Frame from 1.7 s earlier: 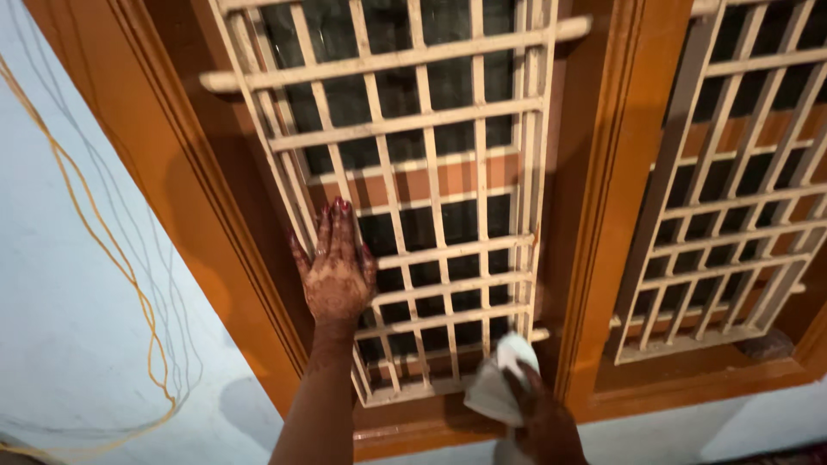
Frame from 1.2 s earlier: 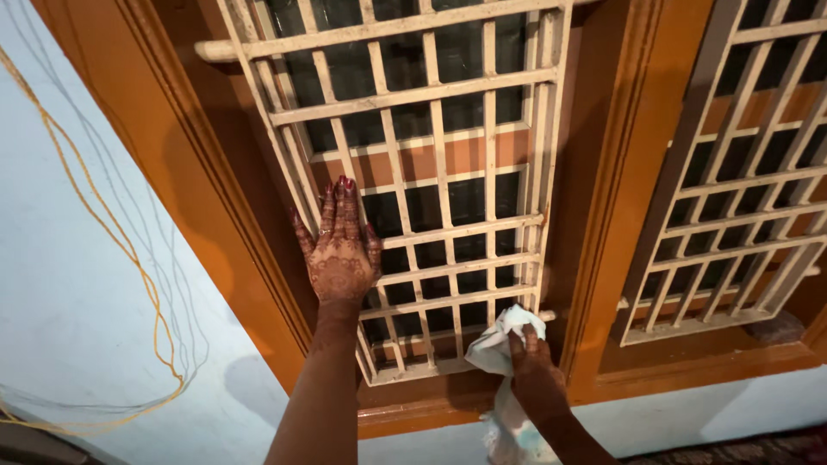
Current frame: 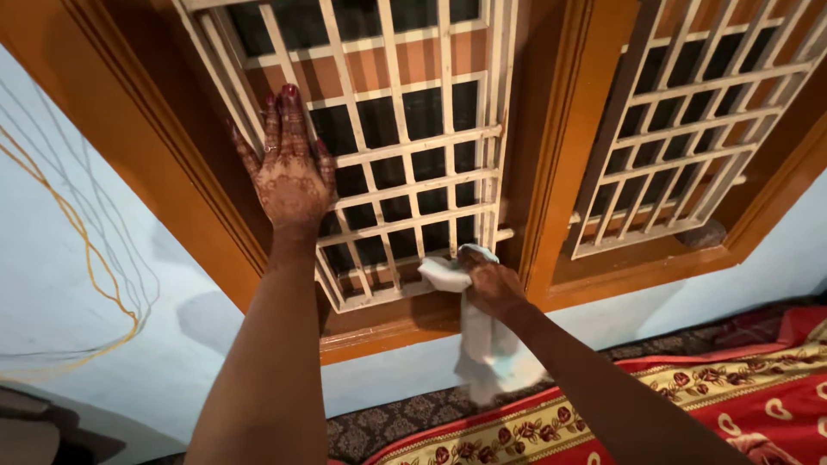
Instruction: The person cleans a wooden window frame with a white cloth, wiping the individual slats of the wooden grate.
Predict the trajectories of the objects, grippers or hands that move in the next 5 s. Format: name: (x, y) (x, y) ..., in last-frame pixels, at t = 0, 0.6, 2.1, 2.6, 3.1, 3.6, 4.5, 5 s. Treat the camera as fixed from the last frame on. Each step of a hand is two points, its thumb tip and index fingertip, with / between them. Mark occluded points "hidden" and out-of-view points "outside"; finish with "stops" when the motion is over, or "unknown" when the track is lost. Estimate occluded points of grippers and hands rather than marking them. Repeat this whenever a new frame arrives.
white and blue cloth: (481, 310) (464, 328) (415, 172) (441, 235) (441, 252) (488, 266) (463, 301) (440, 288)
right hand: (475, 292)/(473, 278) (462, 302)/(464, 286) (432, 198)/(415, 129) (460, 253)/(432, 200) (455, 257)/(449, 197) (494, 268)/(514, 227) (473, 315)/(468, 286) (464, 285)/(449, 245)

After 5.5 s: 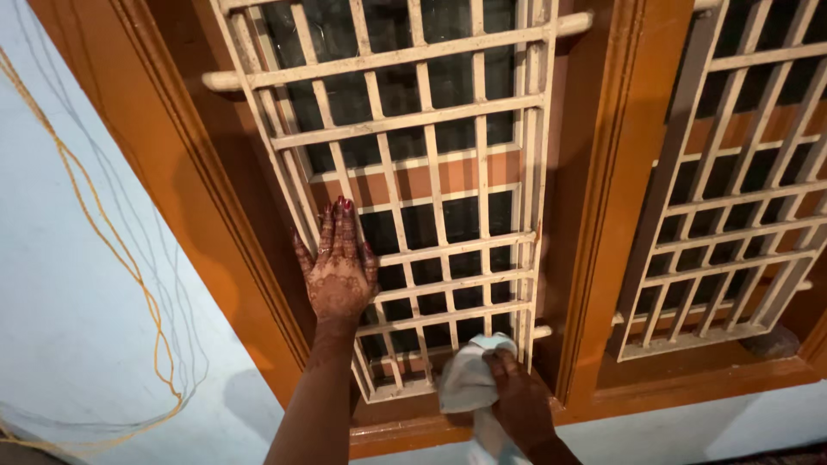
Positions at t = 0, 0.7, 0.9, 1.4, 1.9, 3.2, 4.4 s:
white and blue cloth: (476, 385) (457, 368) (440, 330) (457, 381) (448, 401) (420, 377) (405, 392)
right hand: (497, 392)/(488, 354) (468, 375)/(472, 335) (459, 339)/(448, 294) (460, 393)/(446, 346) (460, 405)/(456, 378) (432, 370)/(411, 339) (419, 413)/(403, 368)

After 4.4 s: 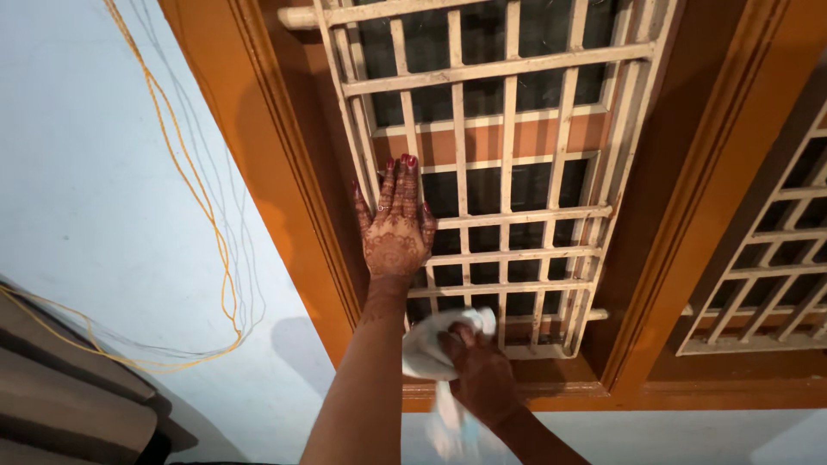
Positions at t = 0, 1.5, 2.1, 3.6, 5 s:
white and blue cloth: (442, 362) (423, 382) (410, 365) (476, 371) (411, 358)
left hand: (421, 206)/(410, 161) (441, 228)/(419, 170) (441, 231)/(420, 173) (445, 231)/(413, 175) (428, 226)/(417, 179)
right hand: (454, 383)/(442, 338) (428, 381)/(417, 364) (414, 338)/(393, 308) (472, 378)/(455, 360) (405, 344)/(387, 317)

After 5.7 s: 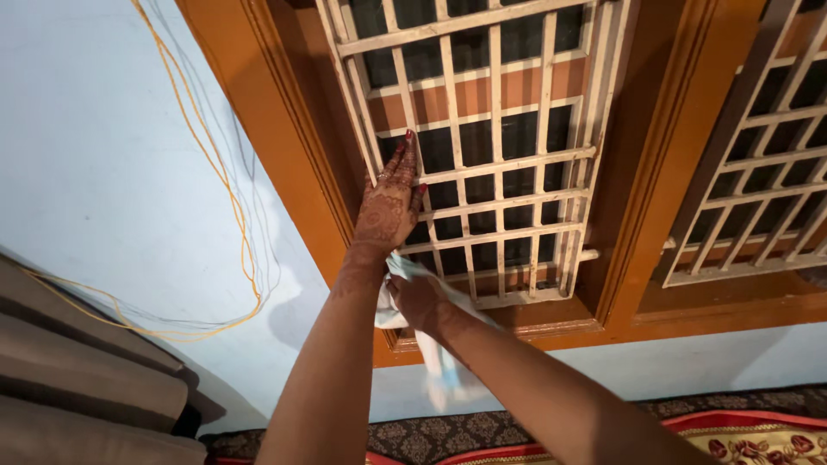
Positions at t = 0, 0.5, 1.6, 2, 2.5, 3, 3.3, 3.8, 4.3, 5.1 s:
white and blue cloth: (426, 323) (434, 319) (434, 329) (443, 329) (448, 313) (437, 331) (449, 340) (514, 326) (463, 275) (483, 303)
right hand: (408, 299)/(394, 278) (409, 294)/(399, 284) (407, 301)/(395, 280) (440, 313)/(410, 305) (464, 311)/(436, 292) (441, 312)/(425, 291) (452, 325)/(431, 308) (521, 322)/(504, 304) (446, 284)/(410, 262) (489, 309)/(459, 307)

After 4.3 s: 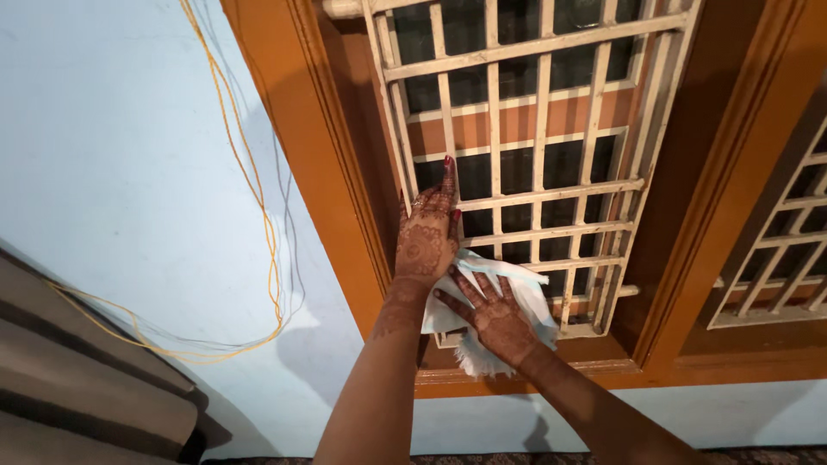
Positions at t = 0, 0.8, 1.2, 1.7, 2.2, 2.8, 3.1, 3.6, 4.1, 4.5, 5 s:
white and blue cloth: (491, 307) (510, 338) (506, 319) (515, 322) (537, 344) (548, 344) (552, 310) (566, 333) (567, 326) (573, 308) (570, 337)
left hand: (454, 215)/(443, 164) (455, 214)/(446, 168) (454, 212)/(445, 162) (454, 217)/(448, 168) (453, 214)/(444, 164) (453, 219)/(443, 168) (450, 219)/(442, 166) (443, 228)/(440, 167) (446, 219)/(440, 168) stops
right hand: (472, 316)/(435, 291) (516, 344)/(484, 340) (517, 322)/(496, 314) (526, 319)/(498, 314) (543, 359)/(522, 355) (552, 359)/(536, 350) (578, 320)/(545, 306) (574, 334)/(555, 327) (571, 323)/(545, 314) (594, 313)/(569, 300) (589, 346)/(571, 339)

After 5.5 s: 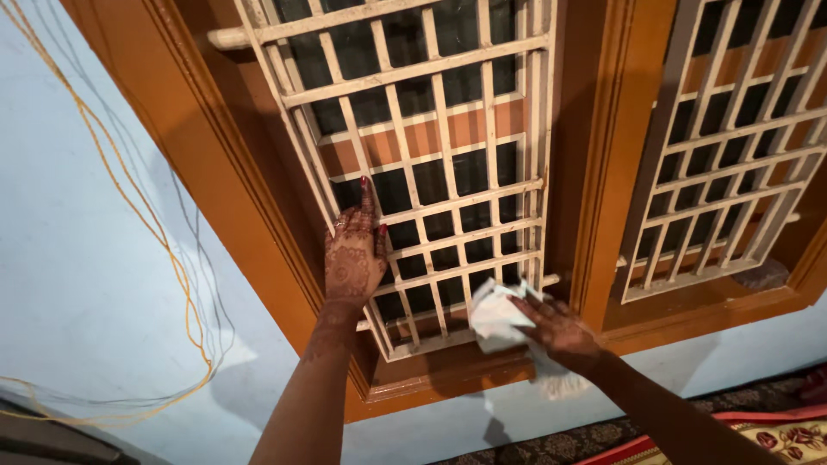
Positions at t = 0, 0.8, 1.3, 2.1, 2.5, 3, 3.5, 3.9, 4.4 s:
white and blue cloth: (513, 325) (495, 363) (495, 360) (414, 394) (434, 390) (425, 393) (469, 396) (449, 393) (460, 394)
right hand: (529, 339)/(508, 323) (501, 378)/(481, 355) (483, 375)/(472, 356) (412, 399)/(385, 381) (427, 389)/(398, 377) (424, 393)/(395, 388) (463, 386)/(428, 385) (437, 394)/(402, 390) (448, 378)/(427, 388)

